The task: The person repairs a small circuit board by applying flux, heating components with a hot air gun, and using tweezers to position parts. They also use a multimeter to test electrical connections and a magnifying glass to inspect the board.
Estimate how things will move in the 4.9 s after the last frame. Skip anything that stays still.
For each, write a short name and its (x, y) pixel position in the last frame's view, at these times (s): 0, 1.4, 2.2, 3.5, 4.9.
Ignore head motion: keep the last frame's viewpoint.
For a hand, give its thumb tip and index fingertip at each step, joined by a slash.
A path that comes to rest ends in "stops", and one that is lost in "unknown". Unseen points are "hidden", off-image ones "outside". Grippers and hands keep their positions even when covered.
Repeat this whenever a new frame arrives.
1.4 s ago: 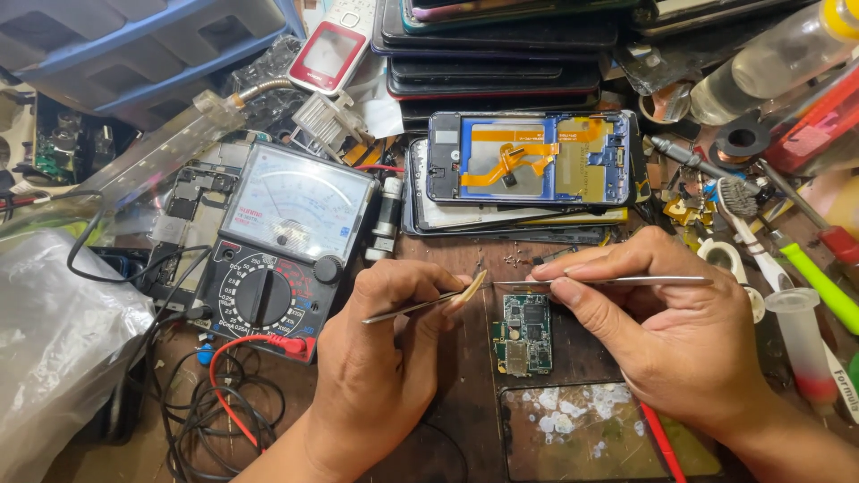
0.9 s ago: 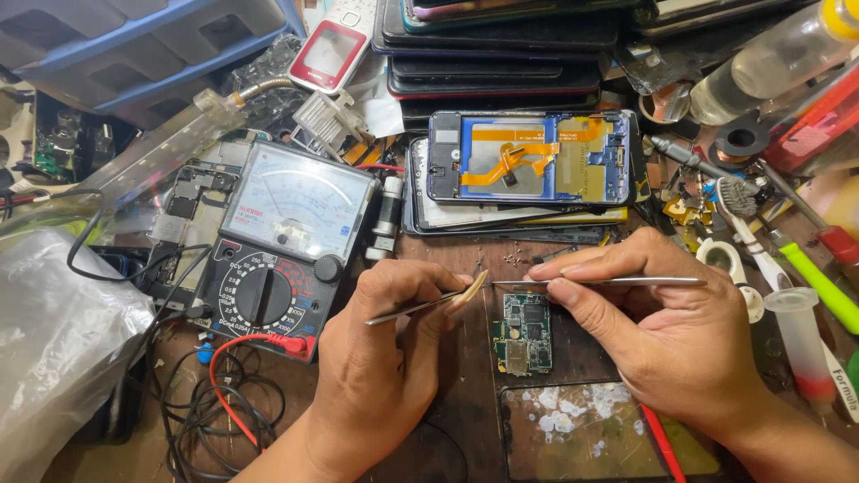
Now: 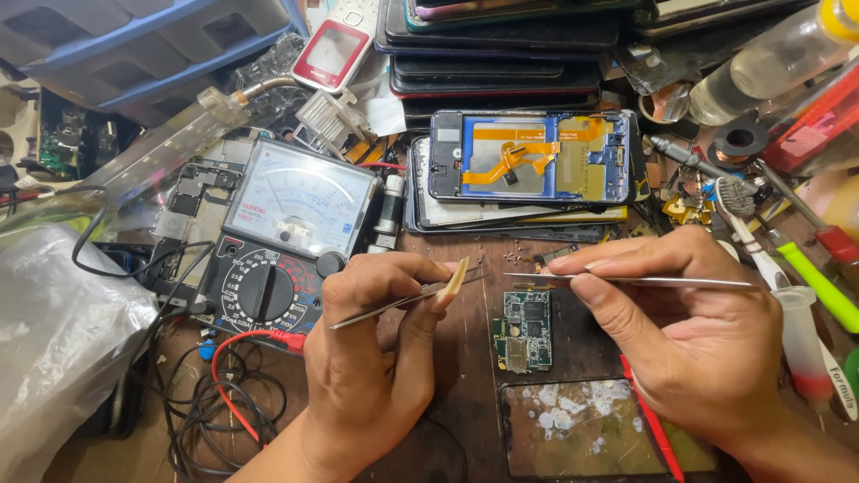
metal tweezers: (407, 301) (440, 346) (448, 345) stops
flat metal scalpel: (638, 280) (682, 375) (682, 375) hidden hidden
red multimeter probe: (651, 420) (651, 420) (702, 450) hidden (635, 413)
black multimeter probe: hidden hidden outside outside (469, 445)
left hand: (435, 297)/(408, 292) (391, 374)/(432, 344) outside/(329, 430) outside (507, 428)/(512, 414)
right hand: (582, 285)/(605, 279) (703, 477)/(639, 439) outside (589, 328)/(495, 305) (584, 377)/(577, 357)

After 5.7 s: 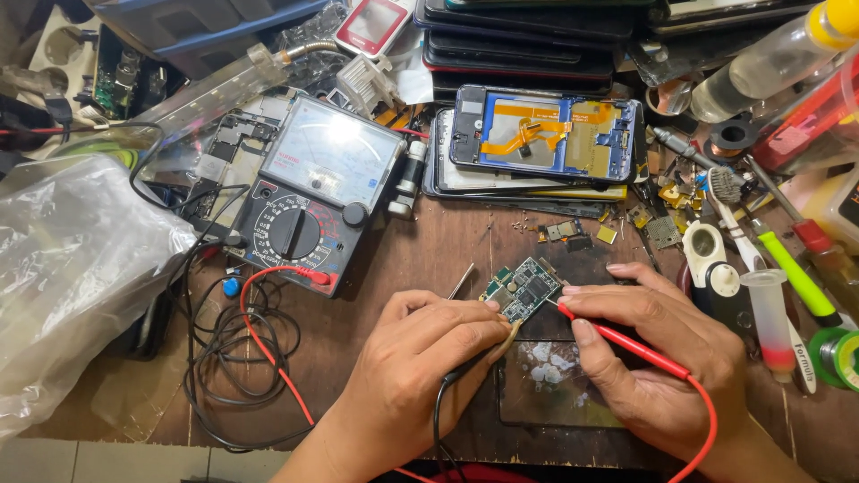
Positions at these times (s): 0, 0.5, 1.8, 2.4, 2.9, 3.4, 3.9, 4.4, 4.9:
right hand: (581, 317)/(569, 302) (574, 324)/(559, 316) (573, 324)/(557, 321) stops

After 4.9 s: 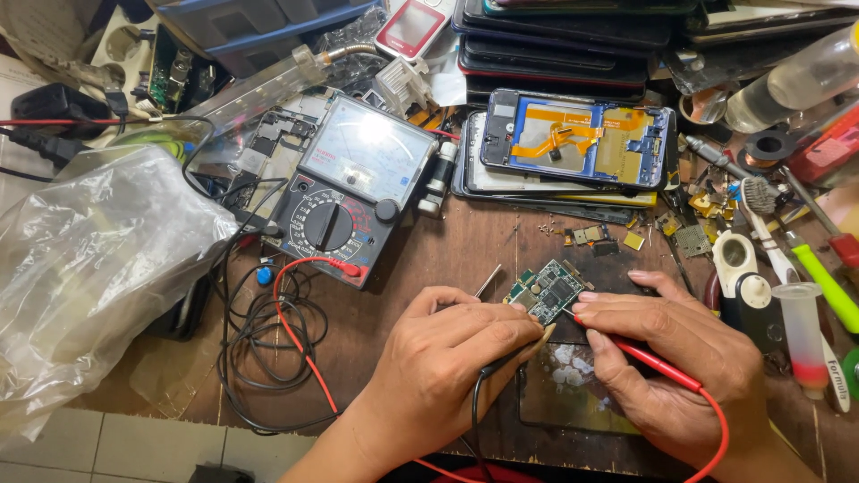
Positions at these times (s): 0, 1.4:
red multimeter probe: (642, 354) (609, 306)
black multimeter probe: (503, 360) (372, 348)
left hand: (529, 345)/(540, 338) (350, 384)/(400, 353)
right hand: (595, 326)/(579, 322) (558, 330)/(566, 283)

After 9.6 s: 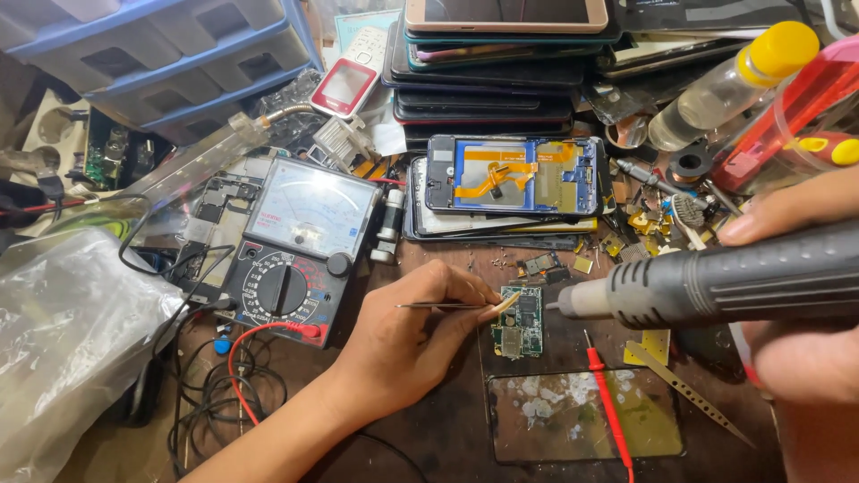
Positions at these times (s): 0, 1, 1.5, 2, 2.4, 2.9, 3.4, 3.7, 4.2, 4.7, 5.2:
gray hot air gun: (718, 284) (674, 276) (671, 275) (672, 275) (671, 275) (668, 272) (675, 276) (685, 287) (675, 278) (667, 274) (669, 274)
right hand: (732, 331)/(738, 304) (792, 297)/(665, 252) (786, 303)/(661, 252) (784, 306)/(660, 248) (783, 304)/(656, 246) (777, 294)/(649, 248) (794, 309)/(669, 249) (750, 271)/(693, 244) (799, 302)/(668, 255) (771, 280)/(648, 256) (779, 302)/(650, 247)

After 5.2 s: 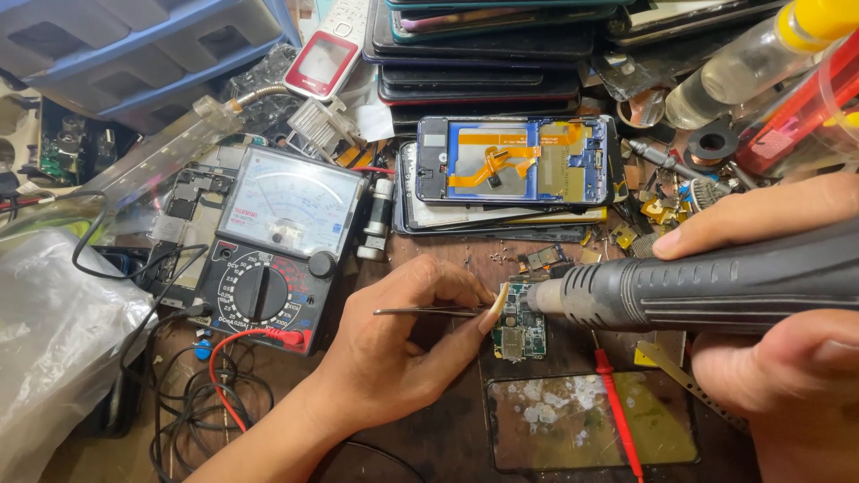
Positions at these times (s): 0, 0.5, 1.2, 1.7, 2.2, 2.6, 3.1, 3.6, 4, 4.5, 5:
right hand: (858, 344)/(672, 249) (842, 344)/(663, 260) (842, 339)/(661, 261) (851, 348)/(663, 282) (842, 339)/(663, 258) (852, 349)/(662, 254) (846, 348)/(666, 251) (847, 348)/(668, 254) (833, 331)/(665, 267) (845, 334)/(666, 276) (849, 337)/(665, 253)

